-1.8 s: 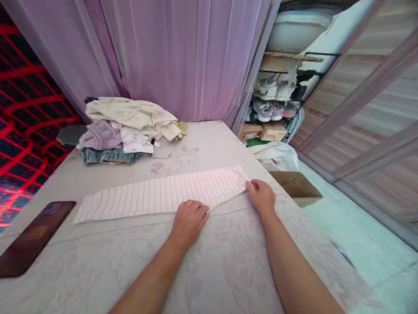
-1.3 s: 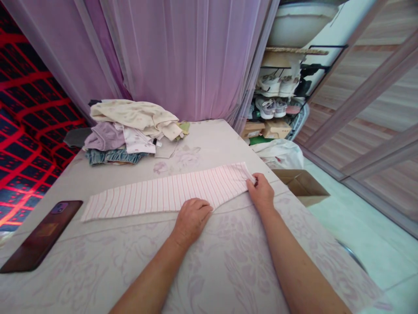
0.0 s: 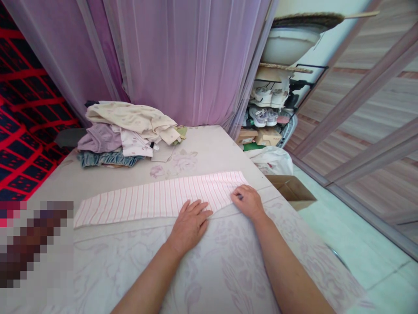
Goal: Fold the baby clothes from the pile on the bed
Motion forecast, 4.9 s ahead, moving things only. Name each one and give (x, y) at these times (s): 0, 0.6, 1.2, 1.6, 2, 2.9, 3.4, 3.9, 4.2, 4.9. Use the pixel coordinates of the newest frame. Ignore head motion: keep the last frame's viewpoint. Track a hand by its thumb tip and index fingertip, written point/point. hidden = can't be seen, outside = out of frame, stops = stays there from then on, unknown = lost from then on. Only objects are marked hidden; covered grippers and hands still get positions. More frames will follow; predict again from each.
pink and white striped baby pants: (173, 196) (175, 198) (175, 197) (175, 196) (176, 195) (168, 201) (168, 203) (164, 202) (166, 201) (168, 201)
left hand: (206, 222)/(214, 215) (206, 223)/(213, 214) (207, 223)/(213, 214) (208, 224)/(213, 216) (193, 213)/(198, 209) (89, 230)/(98, 223) (85, 229)/(89, 219) (68, 232)/(77, 222) (75, 230)/(78, 229) (70, 230)/(73, 222)
right hand: (234, 195)/(235, 200) (234, 173)/(235, 173) (234, 171)/(233, 165) (215, 186)/(215, 177) (222, 185)/(219, 183) (188, 218)/(186, 219) stops

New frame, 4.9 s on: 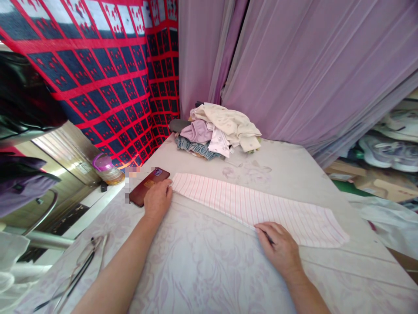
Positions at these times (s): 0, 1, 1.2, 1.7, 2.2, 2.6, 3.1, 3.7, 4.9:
pink and white striped baby pants: (243, 203) (235, 200) (234, 200) (236, 200) (238, 201) (241, 203) (244, 205) (247, 203) (239, 202)
left hand: (169, 187)/(170, 183) (173, 189)/(173, 186) (172, 189)/(172, 184) (172, 189)/(175, 187) (170, 189)/(174, 188) (173, 188)/(173, 187) (172, 188)/(172, 186) (215, 206)/(214, 192) (232, 201)/(225, 184)
right hand: (259, 230)/(254, 228) (180, 174)/(177, 174) (178, 175)/(177, 176) (178, 175)/(178, 173) (181, 188)/(182, 177) (214, 192)/(215, 180) (249, 202)/(243, 192) (263, 222)/(258, 207) (301, 212)/(299, 203)

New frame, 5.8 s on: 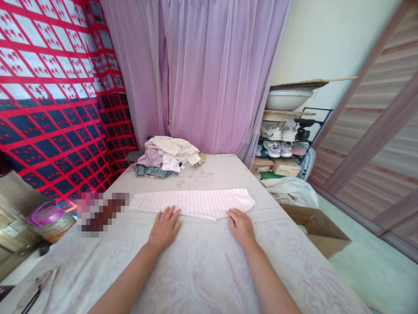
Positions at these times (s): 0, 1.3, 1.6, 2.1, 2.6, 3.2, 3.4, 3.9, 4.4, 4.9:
left hand: (180, 222)/(180, 211) (189, 221)/(193, 212) (211, 218)/(213, 216) (211, 216)/(213, 215) (211, 213)/(212, 215) (210, 213)/(210, 215) (208, 213)/(210, 214) (205, 214)/(207, 212) (201, 209)/(205, 207) (198, 210)/(204, 207)
right hand: (230, 218)/(225, 214) (226, 215)/(219, 210) (254, 198)/(252, 196) (252, 198)/(251, 197) (252, 197)/(252, 194) (218, 212)/(214, 210) (217, 213)/(214, 210) (218, 213)/(214, 210) (218, 214)/(212, 210) (217, 212)/(216, 212)

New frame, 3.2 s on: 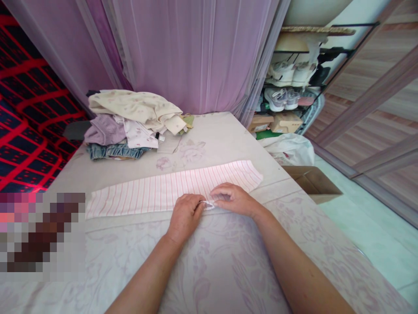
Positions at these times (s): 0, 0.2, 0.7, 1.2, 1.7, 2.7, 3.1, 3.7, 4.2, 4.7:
left hand: (205, 203)/(206, 204) (203, 202)/(206, 202) (199, 205)/(201, 202) (193, 200)/(198, 195) (188, 201)/(197, 196) (202, 207)/(207, 198) (201, 207)/(206, 201) (201, 206)/(206, 199) (193, 197)/(191, 188) (191, 197)/(191, 199)
right hand: (216, 201)/(210, 197) (215, 202)/(210, 197) (216, 200)/(210, 196) (217, 201)/(208, 197) (214, 198)/(213, 197) (212, 189)/(213, 190) (227, 179)/(224, 178) (255, 173)/(257, 166) (230, 181)/(227, 182) (221, 192)/(220, 193)

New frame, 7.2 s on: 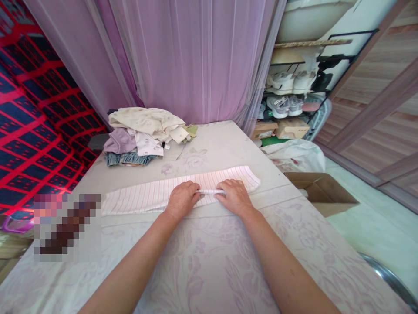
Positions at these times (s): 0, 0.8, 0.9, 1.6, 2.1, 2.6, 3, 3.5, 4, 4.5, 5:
left hand: (200, 193)/(198, 193) (197, 199)/(200, 196) (197, 200)/(200, 196) (195, 198)/(198, 195) (188, 187)/(190, 186) (189, 191)/(195, 186) (183, 183)/(189, 175) (190, 187)/(189, 176) (186, 183)/(187, 177) (198, 192)/(199, 189) (201, 202)/(203, 194)
right hand: (217, 194)/(217, 190) (211, 193)/(211, 192) (214, 194)/(212, 193) (234, 190)/(229, 189) (225, 188)/(224, 187) (225, 185)/(223, 183) (229, 182)/(226, 179) (232, 181)/(230, 181) (233, 181)/(230, 179) (237, 178)/(234, 178) (224, 188)/(218, 183)

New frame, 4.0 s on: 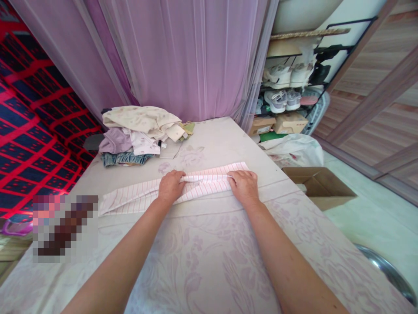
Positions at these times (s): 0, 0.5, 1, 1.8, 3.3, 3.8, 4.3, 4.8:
left hand: (183, 181)/(185, 175) (195, 190)/(196, 187) (198, 200)/(200, 192) (186, 198)/(186, 195) (203, 204)/(204, 192) (199, 186)/(198, 190) (200, 189)/(201, 189) (199, 190)/(200, 187)
right hand: (230, 177)/(227, 176) (234, 174)/(231, 175) (221, 185)/(215, 180) (214, 191)/(208, 191) (216, 192)/(213, 189) (213, 189)/(210, 181) (213, 189)/(212, 187) (217, 189)/(213, 188)

